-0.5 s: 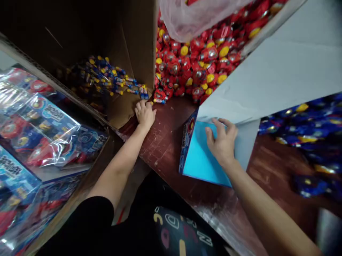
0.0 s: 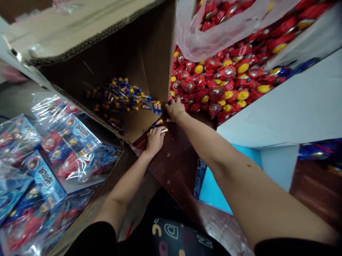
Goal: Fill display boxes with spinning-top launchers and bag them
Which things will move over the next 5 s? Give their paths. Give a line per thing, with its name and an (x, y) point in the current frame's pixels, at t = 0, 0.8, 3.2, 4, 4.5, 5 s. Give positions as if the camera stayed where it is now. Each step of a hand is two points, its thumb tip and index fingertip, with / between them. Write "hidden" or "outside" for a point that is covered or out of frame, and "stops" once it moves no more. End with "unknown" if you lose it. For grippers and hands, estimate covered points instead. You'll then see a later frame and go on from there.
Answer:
red spinning-top launcher: (171, 107) (200, 145) (202, 122) stops
red spinning-top launcher: hidden hidden hidden (263, 171) (241, 167) (242, 138)
blue and yellow launcher handle: (162, 131) (178, 148) hidden (207, 132) (207, 132) hidden
blue and yellow launcher handle: hidden hidden (207, 137) (212, 164) (218, 166) (212, 139)
left hand: (162, 133)/(164, 128) (179, 151)/(181, 142) (216, 145)/(211, 134) (226, 173)/(213, 164) (213, 167)/(226, 164) (208, 167)/(190, 134)
right hand: (161, 110)/(162, 106) (187, 147)/(196, 133) unknown

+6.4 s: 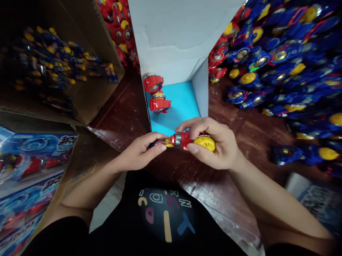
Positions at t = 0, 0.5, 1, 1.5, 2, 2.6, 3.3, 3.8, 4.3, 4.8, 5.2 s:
red spinning-top launcher: (193, 142) (187, 142) (176, 136) (167, 125) (160, 123) (165, 123) stops
red spinning-top launcher: hidden hidden hidden hidden hidden hidden hidden (187, 148) (179, 158) (190, 154) (186, 158)
blue and yellow launcher handle: (162, 143) (164, 141) (158, 127) hidden hidden hidden hidden hidden hidden hidden hidden
blue and yellow launcher handle: hidden hidden hidden hidden hidden hidden (119, 89) (153, 146) (151, 155) (159, 153) (154, 156)
left hand: (167, 146)/(171, 142) (164, 144)/(170, 137) (169, 140)/(148, 111) (164, 137)/(147, 112) (166, 136)/(150, 114) (126, 102)/(115, 87) (129, 100)/(131, 89) (160, 153)/(162, 132) (163, 163)/(157, 153) (172, 161)/(165, 151) (167, 164)/(162, 158)
right hand: (188, 147)/(197, 142) (182, 132)/(182, 126) (176, 140)/(165, 128) (162, 137)/(166, 115) (170, 132)/(160, 114) (200, 88)/(208, 56) unknown

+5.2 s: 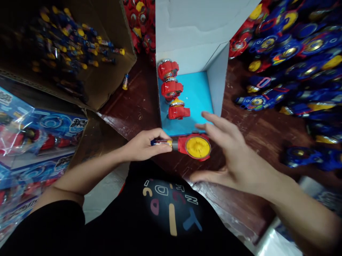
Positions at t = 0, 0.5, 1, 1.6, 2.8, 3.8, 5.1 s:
red spinning-top launcher: (178, 111) (178, 111) (175, 111) (172, 106) stops
red spinning-top launcher: (193, 146) (208, 143) (185, 138) (180, 132) stops
red spinning-top launcher: hidden hidden hidden hidden (243, 100) (254, 120) (225, 127)
blue and yellow launcher handle: (161, 143) (175, 142) (172, 126) hidden hidden hidden hidden
blue and yellow launcher handle: (126, 81) (126, 81) (126, 81) (125, 80) (182, 111) (217, 122) (208, 130)
left hand: (175, 150)/(169, 145) (179, 138)/(181, 133) (165, 120)/(177, 107) (127, 81)/(130, 72) (192, 111)/(190, 107) (184, 140)/(194, 125) (121, 56)/(116, 55)
right hand: (191, 174)/(194, 126) (210, 152)/(211, 122) (197, 146)/(174, 140) (218, 94)/(222, 67) (214, 114)/(233, 84) (249, 127)/(245, 113) unknown

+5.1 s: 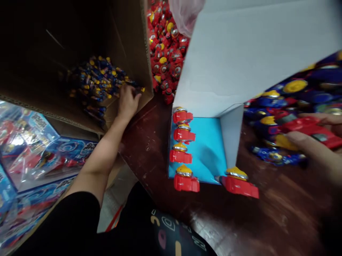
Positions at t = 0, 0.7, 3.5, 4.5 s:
red spinning-top launcher: hidden (246, 199) (235, 158) (235, 158)
red spinning-top launcher: hidden hidden (265, 84) (243, 157)
left hand: (141, 94)/(137, 93) (211, 197)/(215, 183) (146, 94)/(141, 93) (207, 170)/(233, 155)

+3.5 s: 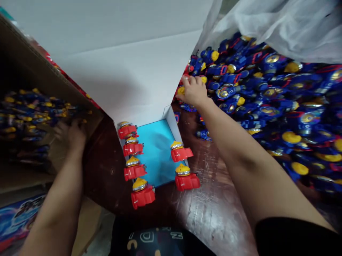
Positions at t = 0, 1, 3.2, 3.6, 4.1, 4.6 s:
red spinning-top launcher: (183, 87) (171, 157) (189, 149) stops
blue spinning-top launcher: hidden hidden hidden (175, 216) (170, 200) (152, 133)
blue and yellow launcher handle: hidden hidden (63, 120) (145, 184) (151, 178) (144, 136)
left hand: (88, 121)/(87, 120) (142, 185)/(145, 167) (74, 116)/(72, 116) (148, 201)/(156, 187) (152, 184)/(154, 166) (130, 135)/(135, 126)
right hand: (176, 95)/(181, 78) (155, 173)/(165, 164) unknown

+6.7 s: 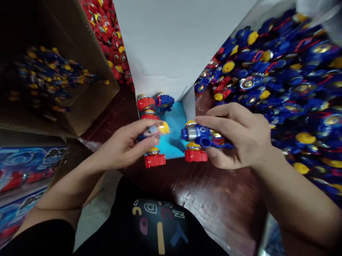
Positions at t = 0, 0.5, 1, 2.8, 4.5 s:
blue spinning-top launcher: (206, 136) (206, 156) (195, 120) (169, 119) (169, 119)
blue spinning-top launcher: hidden hidden hidden (251, 107) (216, 154)
blue and yellow launcher handle: (155, 131) (168, 150) (156, 128) hidden hidden
blue and yellow launcher handle: hidden hidden hidden (93, 99) (160, 162)
left hand: (151, 139)/(154, 125) (175, 157)/(171, 148) (166, 135)/(164, 130) (102, 101)/(105, 91) (175, 152)/(165, 183)
right hand: (201, 142)/(195, 118) (194, 158)/(187, 142) (197, 129)/(199, 100) (236, 109)/(236, 95) (197, 157)/(191, 129)

